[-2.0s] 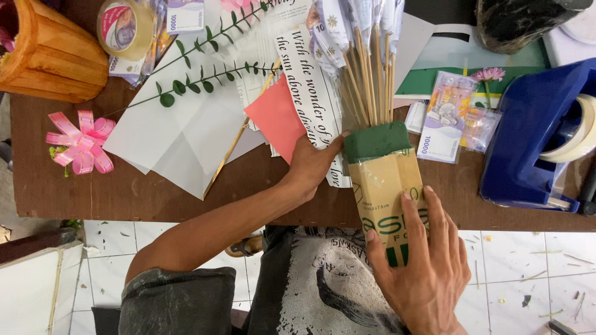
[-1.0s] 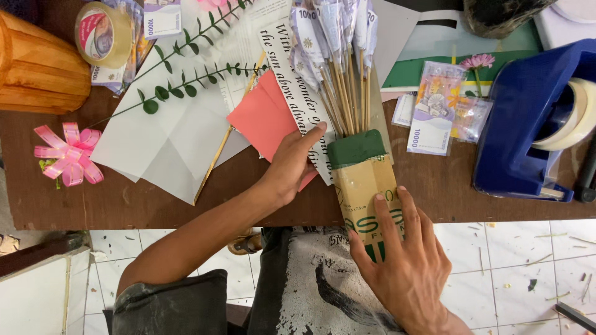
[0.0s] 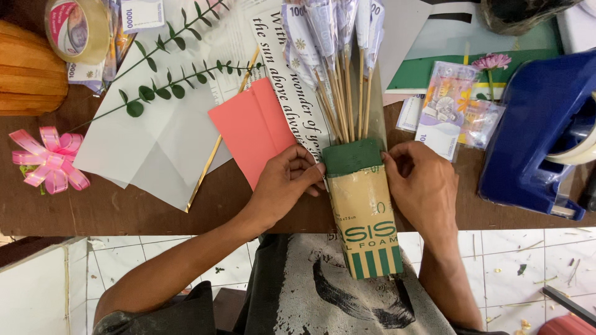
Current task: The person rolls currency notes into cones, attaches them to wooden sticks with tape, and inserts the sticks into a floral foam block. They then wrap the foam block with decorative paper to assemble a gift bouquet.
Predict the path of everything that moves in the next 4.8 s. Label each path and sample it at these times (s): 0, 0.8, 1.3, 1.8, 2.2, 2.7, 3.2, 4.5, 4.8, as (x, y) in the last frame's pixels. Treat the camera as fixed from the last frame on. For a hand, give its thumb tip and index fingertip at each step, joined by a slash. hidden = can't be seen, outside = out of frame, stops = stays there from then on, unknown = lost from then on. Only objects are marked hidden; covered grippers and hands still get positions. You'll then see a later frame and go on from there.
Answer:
floral foam block with banknote cones on sticks: (352, 158) (354, 154) (353, 158) (356, 159) (356, 160) (356, 159) (353, 159) (370, 80) outside
newspaper-print wrapping sheet: (300, 98) (313, 96) (314, 98) (306, 103) (308, 102) (308, 104) (312, 102) (291, 25) hidden
left hand: (325, 167)/(319, 167) (332, 170)/(327, 165) (328, 170)/(326, 164) (313, 172)/(305, 180) (304, 165)/(301, 179) (317, 169)/(310, 180) (333, 181)/(325, 181) (320, 133)/(318, 108) (314, 90)/(286, 57)
right hand: (385, 157)/(391, 159) (372, 169)/(382, 153) (372, 181)/(383, 162) (372, 198)/(409, 161) (339, 219)/(375, 169) (340, 217)/(376, 170) (404, 173)/(407, 156) (392, 148)/(441, 85) (372, 83)/(444, 10)

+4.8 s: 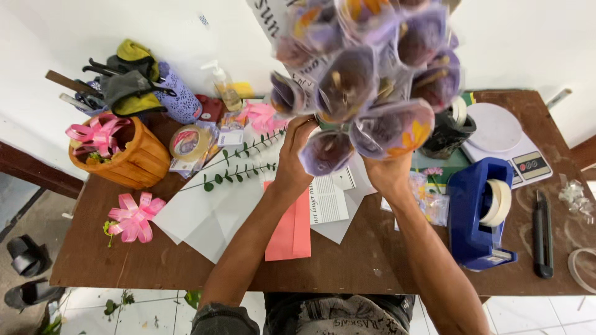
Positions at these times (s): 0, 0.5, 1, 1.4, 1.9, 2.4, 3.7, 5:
floral foam block with banknote cones on sticks: (363, 93) (348, 155) (346, 209) (360, 202) (392, 179) (371, 163) stops
newspaper-print wrapping sheet: (277, 23) (312, 95) (317, 177) (321, 167) (324, 166) (299, 190) (321, 185) (316, 180)
left hand: (330, 140)/(319, 125) (326, 177)/(322, 169) (321, 206)/(320, 212) (312, 200)/(306, 207) (289, 208)/(285, 215) (257, 236)/(254, 242) (289, 227)/(293, 215) (297, 238)/(298, 225)
right hand: (354, 131)/(373, 105) (359, 186)/(376, 158) (362, 229)/(373, 213) (382, 232)/(402, 205) (411, 204)/(419, 192) (344, 224)/(351, 205) (333, 219)/(347, 198) (314, 228)/(308, 215)

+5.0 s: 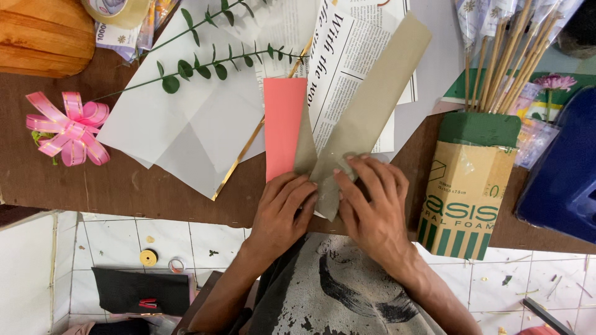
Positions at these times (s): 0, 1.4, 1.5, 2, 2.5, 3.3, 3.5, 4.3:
newspaper-print wrapping sheet: (352, 112) (356, 122) (349, 122) (328, 148) (345, 129) (341, 124) (340, 123) (326, 122)
left hand: (315, 195)/(317, 183) (342, 211)/(348, 202) (331, 203)/(338, 199) (318, 236)/(324, 229) (334, 224)/(336, 219) (320, 213)/(315, 207) (309, 210)/(314, 197) (324, 216)/(326, 201)
right hand: (342, 191)/(335, 173) (379, 195)/(369, 184) (399, 191)/(364, 177) (369, 229)/(346, 213) (357, 234)/(363, 221) (341, 211)/(336, 205) (335, 213)/(322, 202) (332, 199)/(321, 183)

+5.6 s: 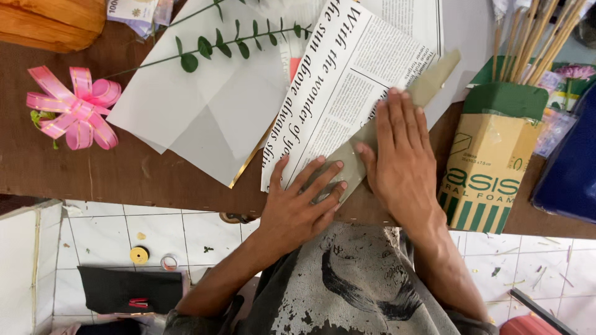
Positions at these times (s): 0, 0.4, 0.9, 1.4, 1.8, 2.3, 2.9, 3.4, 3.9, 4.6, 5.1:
newspaper-print wrapping sheet: (345, 102) (344, 103) (346, 100) (352, 105) (363, 103) (364, 102) (368, 99) (381, 90) (367, 108) (366, 109) (364, 126)
green eucalyptus sprig: (233, 44) (233, 44) (233, 44) (233, 44) (233, 44) (233, 44) (233, 44) (233, 44) (225, 81) (267, 43) (267, 43)
left hand: (338, 201)/(343, 187) (335, 201)/(343, 185) (338, 202)/(343, 186) (277, 175)/(257, 155) (320, 193)/(327, 182) (334, 202)/(335, 178) (329, 206)/(330, 184) (330, 206)/(333, 181) (329, 207)/(325, 188) (333, 211)/(336, 183) (306, 180)/(300, 161)
right hand: (355, 144)/(380, 100) (378, 96)/(424, 64) (341, 174)/(357, 139) (343, 173)/(349, 141) (344, 171)/(349, 140) (343, 172)/(347, 140) (320, 174)/(316, 130) (307, 116)/(335, 71) (306, 184)/(301, 132) (351, 167)/(351, 134) (344, 193)/(333, 172)

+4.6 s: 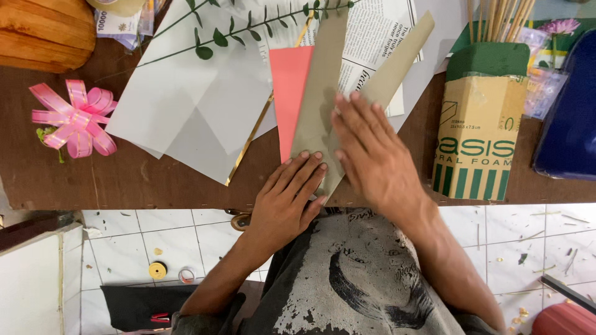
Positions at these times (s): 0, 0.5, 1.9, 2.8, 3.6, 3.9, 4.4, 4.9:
floral foam block with banknote cones on sticks: (487, 63) (487, 63) (494, 64) (413, 90) (404, 89) (398, 88) (376, 106) (393, 131)
newspaper-print wrapping sheet: (346, 88) (347, 107) (377, 88) (368, 52) (369, 47) (381, 39) (402, 39) (419, 52)
left hand: (326, 195)/(326, 166) (297, 167)/(289, 148) (358, 150)/(354, 136) (364, 107)/(373, 100) (360, 108)/(375, 109) (406, 88)/(387, 91) (396, 129)/(367, 100) (415, 164)/(393, 100)
right hand: (337, 148)/(334, 114) (334, 175)/(321, 155) (456, 158)/(530, 106) (406, 197)/(462, 131) (398, 191)/(450, 125) (389, 190)/(436, 128) (441, 125)/(440, 103) (445, 128)/(435, 112)

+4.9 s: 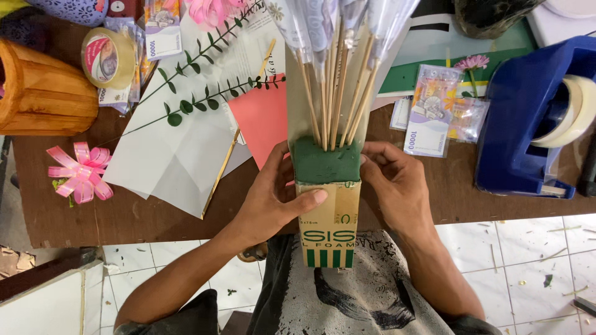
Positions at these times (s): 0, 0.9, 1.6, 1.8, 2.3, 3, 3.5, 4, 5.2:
floral foam block with banknote cones on sticks: (327, 163) (434, 15) outside (338, 39) (333, 126) (329, 135) (330, 148) (336, 151) (340, 149)
newspaper-print wrapping sheet: (321, 102) outside outside outside (304, 90) (306, 102) (309, 113) (313, 114) (315, 108)
left hand: (323, 193)/(311, 140) (333, 46)/outside (321, 43)/outside (334, 93)/(318, 16) (285, 143)/(293, 128) (296, 148)/(298, 137) (297, 148)/(300, 136) (294, 157)/(300, 148) (305, 138)/(310, 144)
right hand: (357, 159)/(349, 147) (368, 52)/outside (346, 10)/outside (365, 51)/outside (344, 118)/(350, 120) (320, 212)/(340, 172) (314, 222)/(339, 182) (367, 146)/(367, 144) (378, 141)/(367, 159)

